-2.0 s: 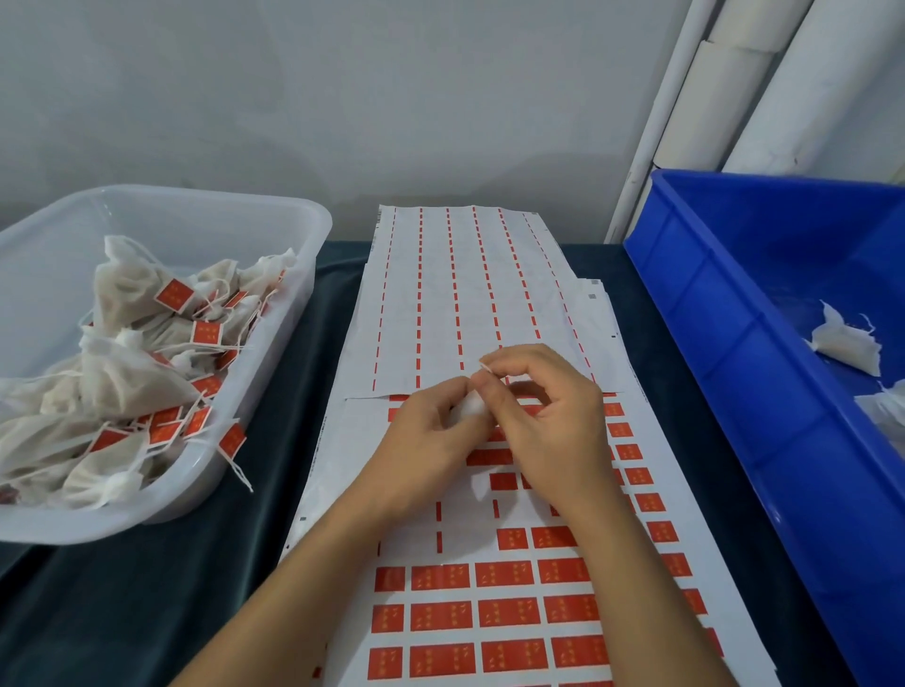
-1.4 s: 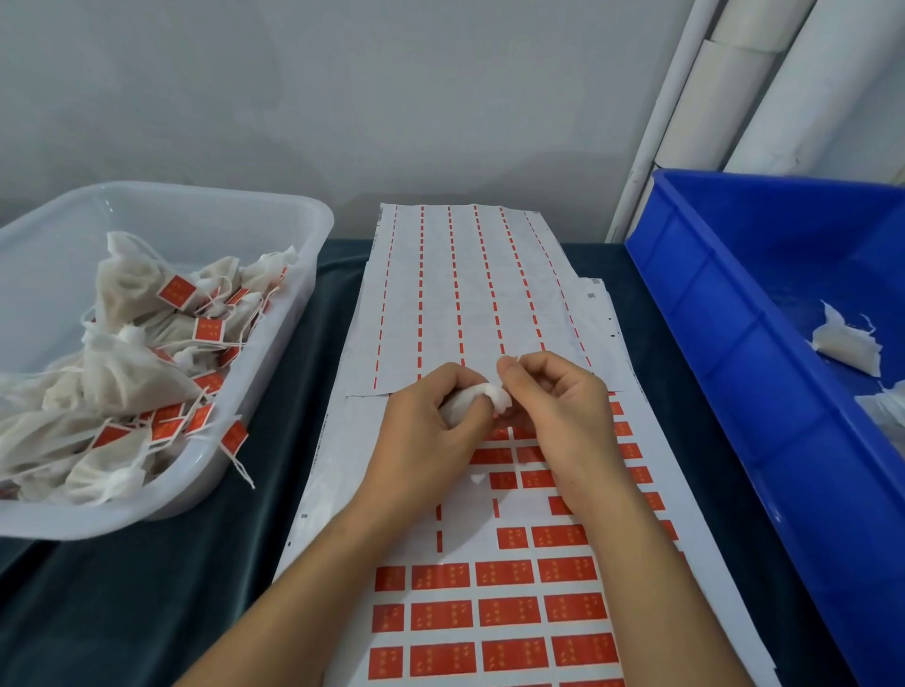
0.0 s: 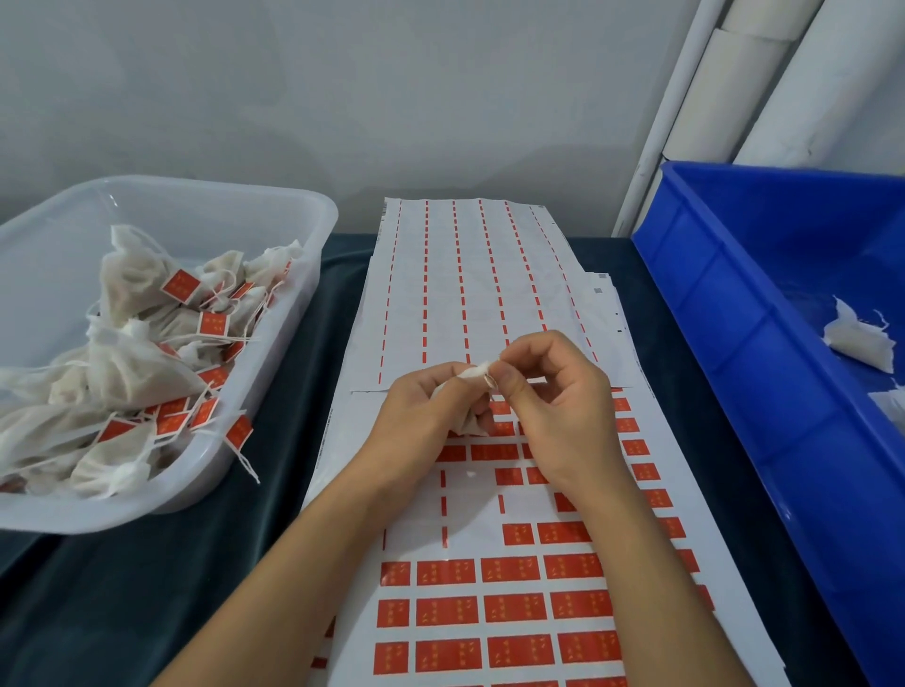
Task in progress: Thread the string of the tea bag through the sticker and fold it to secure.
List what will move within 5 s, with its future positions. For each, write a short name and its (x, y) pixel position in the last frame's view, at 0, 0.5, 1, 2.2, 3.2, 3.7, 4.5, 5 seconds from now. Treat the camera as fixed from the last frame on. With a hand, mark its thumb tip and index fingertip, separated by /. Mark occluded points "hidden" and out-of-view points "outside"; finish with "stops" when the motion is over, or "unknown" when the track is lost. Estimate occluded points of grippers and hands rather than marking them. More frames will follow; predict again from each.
white tea bag with string: (465, 398) (462, 393) (464, 396) (485, 431) (465, 432) (463, 420) (482, 430) (484, 430)
left hand: (484, 365)/(493, 410) (474, 362)/(492, 391) (484, 368)/(493, 400) (500, 384)/(512, 407) (472, 366)/(490, 387) (446, 361)/(464, 379) (464, 369)/(476, 387) (461, 367)/(477, 383)
right hand: (492, 363)/(497, 359) (482, 384)/(477, 366) (493, 383)/(496, 375) (534, 358)/(532, 353) (561, 353)/(548, 328) (502, 399)/(521, 389) (470, 464)/(514, 427) (472, 470)/(516, 442)

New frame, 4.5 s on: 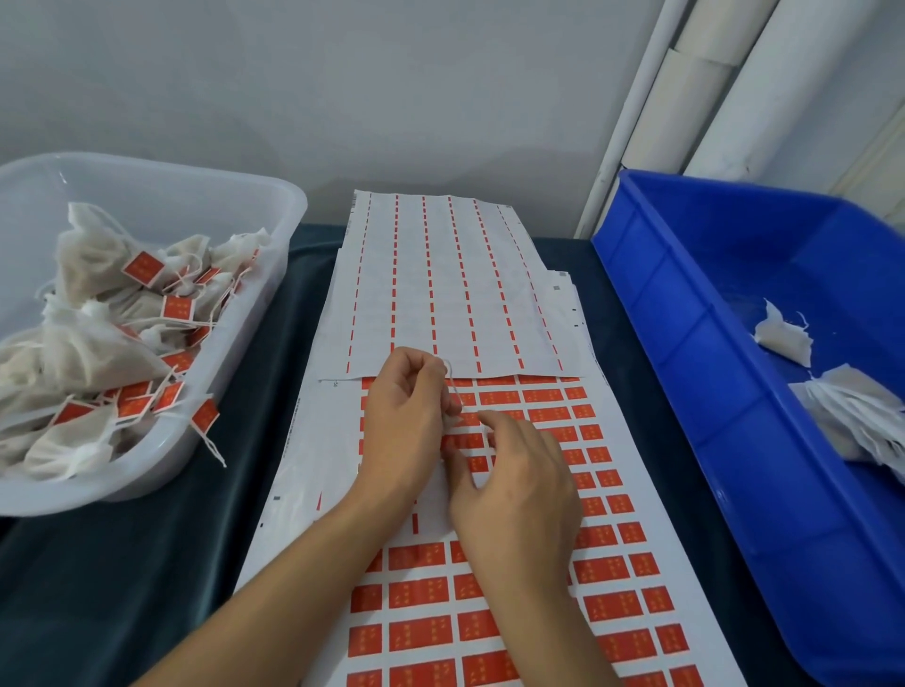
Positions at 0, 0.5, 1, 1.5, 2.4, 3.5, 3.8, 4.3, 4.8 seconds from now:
white tea bag with string: (447, 416) (449, 416) (451, 417) (451, 418) (452, 419) (451, 420) (451, 420) (423, 402) (416, 403)
red label sticker: hidden hidden hidden hidden hidden (474, 460) (475, 458) (527, 440) (526, 420)
left hand: (431, 358)/(443, 375) (428, 356)/(444, 372) (430, 354)/(443, 370) (429, 355)/(443, 372) (431, 355)/(444, 370) (431, 356)/(445, 372) (430, 354)/(445, 371) (410, 343)/(425, 352) (398, 331)/(414, 340)
right hand: (435, 449)/(477, 414) (437, 455)/(479, 428) (457, 445)/(479, 430) (466, 445)/(480, 432) (452, 455)/(474, 430) (468, 451)/(478, 437) (474, 448)/(480, 437) (545, 422)/(540, 408) (555, 402)/(541, 402)

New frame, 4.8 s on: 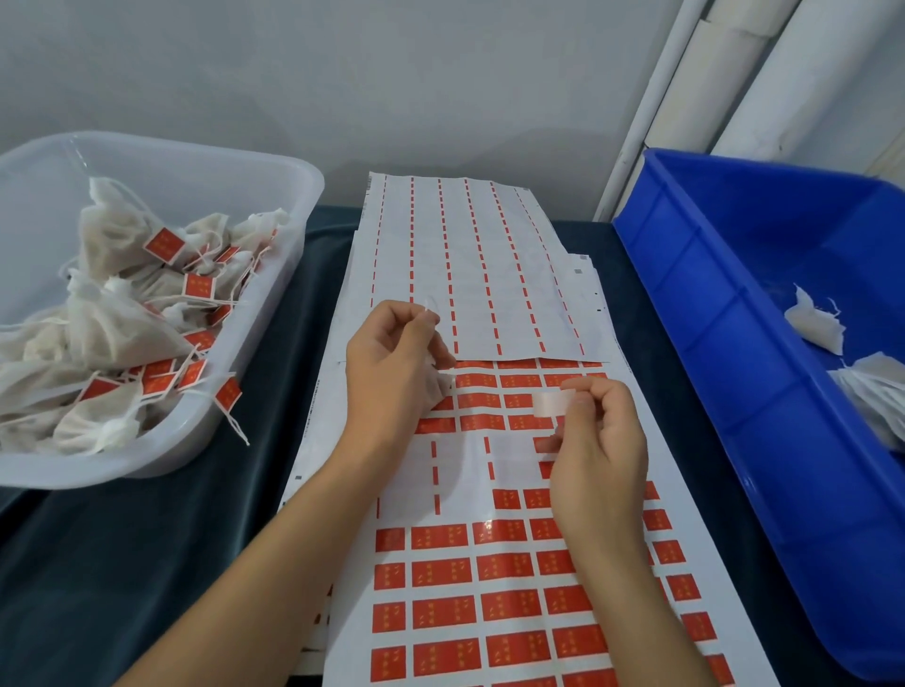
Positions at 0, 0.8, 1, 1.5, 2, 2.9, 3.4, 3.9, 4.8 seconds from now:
white tea bag with string: (437, 385) (451, 412) (451, 414) (454, 418) hidden hidden hidden (450, 415) (458, 415)
red label sticker: (553, 402) (523, 331) (534, 334) (550, 321) (541, 337) (513, 357) (508, 359) (488, 339) (488, 341)
left hand: (419, 312)/(435, 321) (446, 330)/(463, 341) (446, 331)/(465, 343) (484, 343)/(496, 362) (494, 348)/(503, 364) (491, 348)/(507, 360) (488, 348)/(506, 363) (474, 331)/(487, 346) (484, 333)/(487, 352)
right hand: (580, 385)/(566, 385) (529, 337)/(508, 325) (553, 328)/(521, 319) (545, 333)/(540, 314) (536, 342)/(530, 334) (514, 345)/(508, 339) (510, 346)/(508, 336) (531, 336)/(525, 309) (504, 346)/(495, 345)

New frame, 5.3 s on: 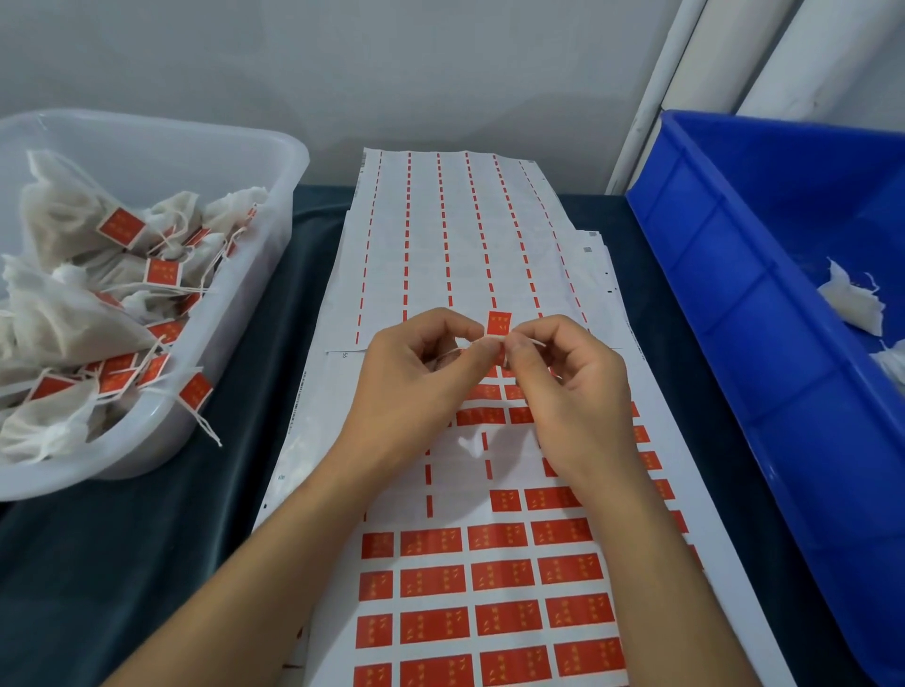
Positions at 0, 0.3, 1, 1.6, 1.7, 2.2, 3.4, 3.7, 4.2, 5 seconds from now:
red label sticker: (498, 333) (505, 341) (497, 345) (498, 349) (500, 351) (504, 359) stops
left hand: (494, 336)/(489, 338) (493, 349)/(484, 342) (495, 343)/(493, 326) (493, 340)/(492, 331) (493, 340)/(493, 340) (492, 349)/(501, 357) (490, 354)/(498, 362) (481, 349)/(490, 358) (484, 345)/(491, 364) (489, 351)/(494, 364)
right hand: (510, 331)/(504, 338) (515, 334)/(508, 343) (521, 327)/(506, 334) (523, 326)/(515, 325) (524, 325)/(516, 324) (526, 326)/(509, 331) (522, 328)/(506, 330) (498, 356)/(497, 317) (526, 353)/(499, 334) (509, 353)/(498, 358)

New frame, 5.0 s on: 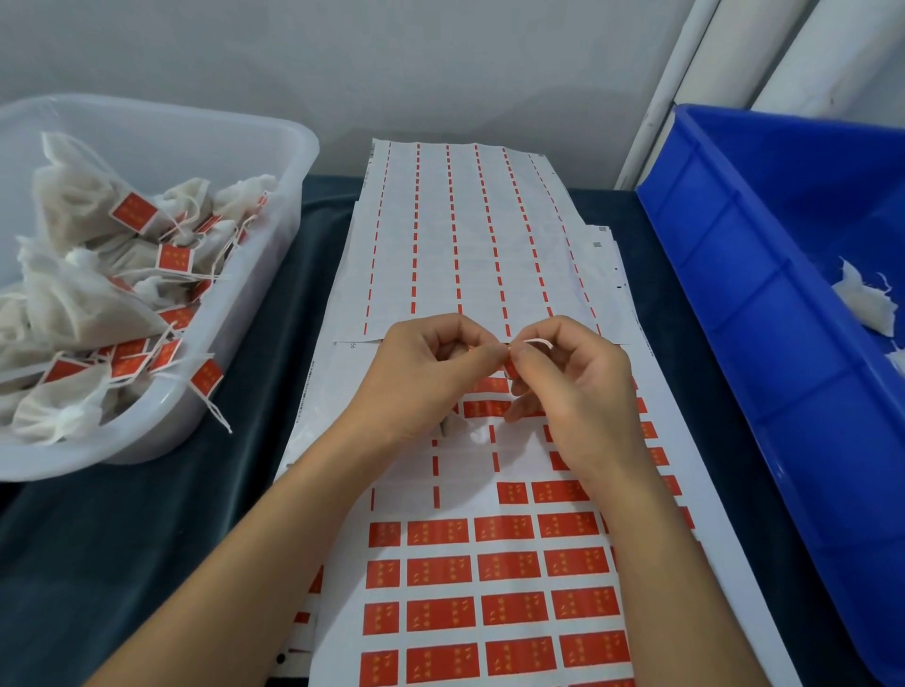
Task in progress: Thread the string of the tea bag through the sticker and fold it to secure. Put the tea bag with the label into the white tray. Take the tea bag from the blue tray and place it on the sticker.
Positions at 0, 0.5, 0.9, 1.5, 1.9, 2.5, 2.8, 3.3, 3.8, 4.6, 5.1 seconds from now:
white tea bag with string: (452, 421) (454, 421) (454, 421) (458, 419) (426, 377) (51, 277) (88, 296) (78, 300) (68, 303) stops
red label sticker: (508, 354) (506, 356) (506, 357) (508, 360) (480, 352) hidden hidden hidden (38, 338) stops
white tea bag with string: hidden hidden hidden hidden hidden hidden hidden hidden (866, 284) (866, 284) (834, 290)
left hand: (498, 344)/(503, 357) (500, 346)/(503, 362) (498, 347)/(504, 361) (489, 345)/(488, 352) (435, 345)/(430, 339) outside (56, 260)/(85, 252) (89, 195)/(84, 219) (486, 378)/(490, 359) (652, 484)/(650, 448) (705, 562)/(710, 509)
right hand: (519, 346)/(508, 350) (517, 345)/(507, 350) (514, 346)/(505, 354) (512, 344)/(510, 348) (483, 336)/(486, 339) (45, 251)/outside (100, 299)/(84, 280) (143, 256)/(109, 224) (482, 381)/(479, 337) (735, 296)/(728, 316) (837, 385)/(789, 345)

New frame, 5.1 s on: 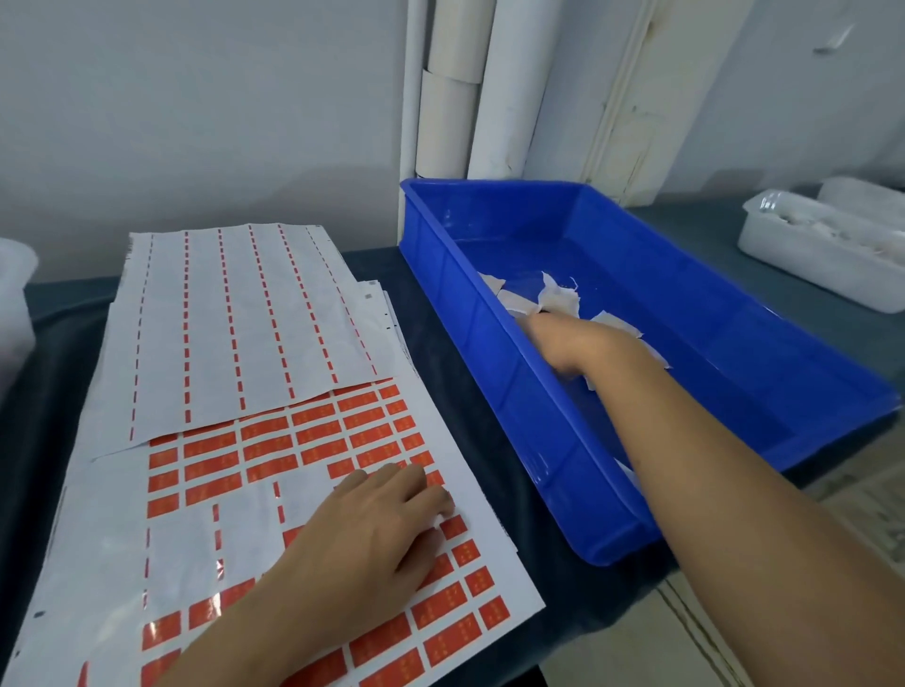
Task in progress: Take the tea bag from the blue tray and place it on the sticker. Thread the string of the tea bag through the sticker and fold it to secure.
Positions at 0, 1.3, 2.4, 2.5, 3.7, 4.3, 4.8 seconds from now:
white tea bag with string: (516, 303) (244, 390) (244, 451) (245, 447) (230, 436) (236, 441) (260, 444)
left hand: (454, 532)/(462, 489) (232, 399)/(231, 373) (221, 400)/(250, 431) (226, 404)/(255, 428) (242, 411)/(266, 429) (246, 412)/(275, 438) (250, 425)/(279, 437)
right hand: (533, 368)/(505, 347) (255, 346)/(231, 353) (202, 367)/(196, 370) (214, 352)/(208, 357) (327, 335)/(311, 336) (248, 381)/(243, 408) (262, 362)/(256, 375)

